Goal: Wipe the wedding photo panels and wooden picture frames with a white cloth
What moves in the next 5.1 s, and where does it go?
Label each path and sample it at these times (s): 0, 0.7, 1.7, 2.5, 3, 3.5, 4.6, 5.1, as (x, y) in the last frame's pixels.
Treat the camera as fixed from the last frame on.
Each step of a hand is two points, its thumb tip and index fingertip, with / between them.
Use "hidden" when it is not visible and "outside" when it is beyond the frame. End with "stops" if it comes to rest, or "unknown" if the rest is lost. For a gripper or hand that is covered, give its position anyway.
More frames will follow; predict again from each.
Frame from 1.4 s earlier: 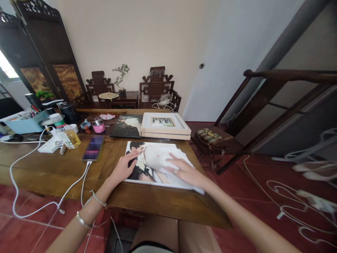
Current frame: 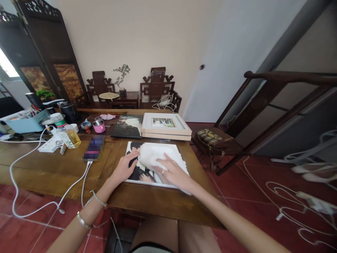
white cloth: (161, 157) (158, 146) (162, 146) (178, 161) (148, 165) (171, 159) (175, 153) (176, 167)
left hand: (137, 161)/(142, 154) (137, 161)/(143, 155) (137, 160)/(142, 154) (137, 160)/(143, 154) (130, 151)/(133, 143) (137, 160)/(141, 153) stops
right hand: (155, 167)/(150, 164) (152, 153)/(148, 153) (155, 150)/(151, 150) (172, 167)/(167, 163) (148, 181)/(141, 183) (168, 164)/(164, 160) (172, 158)/(170, 154) (175, 177)/(170, 170)

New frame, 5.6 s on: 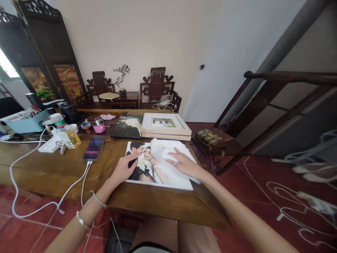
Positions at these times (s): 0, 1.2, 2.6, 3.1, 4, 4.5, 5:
white cloth: (170, 153) (173, 177) (163, 148) (162, 173) (152, 176) (162, 147) hidden
left hand: (138, 162)/(143, 154) (138, 162)/(143, 155) (138, 161)/(143, 155) (138, 162)/(143, 154) (133, 155)/(136, 145) (139, 161)/(144, 154) (139, 162)/(143, 155)
right hand: (165, 161)/(162, 156) (173, 197)/(166, 194) (157, 153)/(153, 152) (162, 192)/(154, 194) (155, 194)/(144, 198) (155, 149)/(150, 149) unknown

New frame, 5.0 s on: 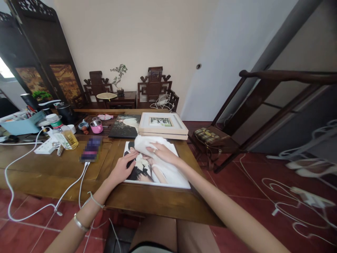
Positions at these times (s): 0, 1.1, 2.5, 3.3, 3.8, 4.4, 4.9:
white cloth: hidden (169, 146) (159, 177) (148, 164) (160, 148) (154, 145) (169, 178)
left hand: (136, 161)/(141, 154) (136, 161)/(140, 154) (136, 161)/(140, 154) (130, 154)/(133, 145) (137, 161)/(141, 156) stops

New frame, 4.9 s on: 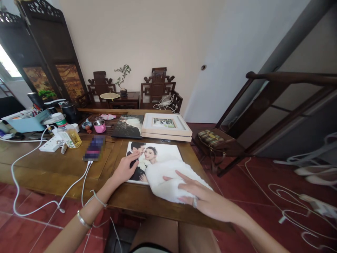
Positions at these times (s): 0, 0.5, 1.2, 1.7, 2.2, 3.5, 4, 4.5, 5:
white cloth: (174, 179) (172, 170) (169, 159) (172, 163) (162, 152) (148, 168) (172, 155) (169, 158) (167, 161)
left hand: (139, 162)/(144, 154) (139, 161)/(143, 155) (139, 162)/(144, 155) (139, 161)/(144, 154) (139, 161)/(144, 155) (134, 155)/(137, 146) (139, 161)/(143, 156) (131, 155)/(130, 146) (124, 148)/(125, 145)

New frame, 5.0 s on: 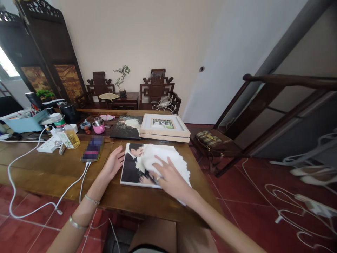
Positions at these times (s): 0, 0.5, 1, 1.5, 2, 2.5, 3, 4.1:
white cloth: (165, 162) (164, 169) (213, 167) (218, 169) (188, 160) (178, 168) (179, 167) (187, 185)
wedding photo panel with wooden stand: (152, 166) (149, 169) (180, 142) (160, 162) (157, 169) (153, 168) stops
left hand: (122, 149)/(124, 146) (119, 147)/(121, 137) (146, 164)/(143, 158) (130, 155)/(133, 154) (133, 156)/(135, 157) (133, 155)/(133, 157) (138, 160)/(126, 161) (135, 161)/(137, 156)
right hand: (152, 173)/(149, 171) (157, 188)/(146, 183) (200, 147)/(209, 139) (221, 160)/(222, 159) (192, 176)/(176, 171) (188, 191)/(169, 187) (190, 190)/(171, 187) (204, 212)/(175, 204)

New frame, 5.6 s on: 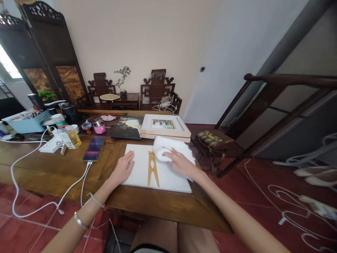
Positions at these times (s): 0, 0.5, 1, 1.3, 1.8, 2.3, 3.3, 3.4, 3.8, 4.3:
white cloth: (172, 150) (178, 169) (165, 179) (162, 169) (159, 178) (152, 152) (142, 146) (148, 148) (177, 158) (176, 159)
right hand: (176, 161)/(162, 158) (186, 184)/(166, 179) (169, 202)/(150, 197) (171, 187)/(152, 183) (161, 199)/(144, 193) (150, 166)/(139, 160) (135, 149)/(129, 149) unknown

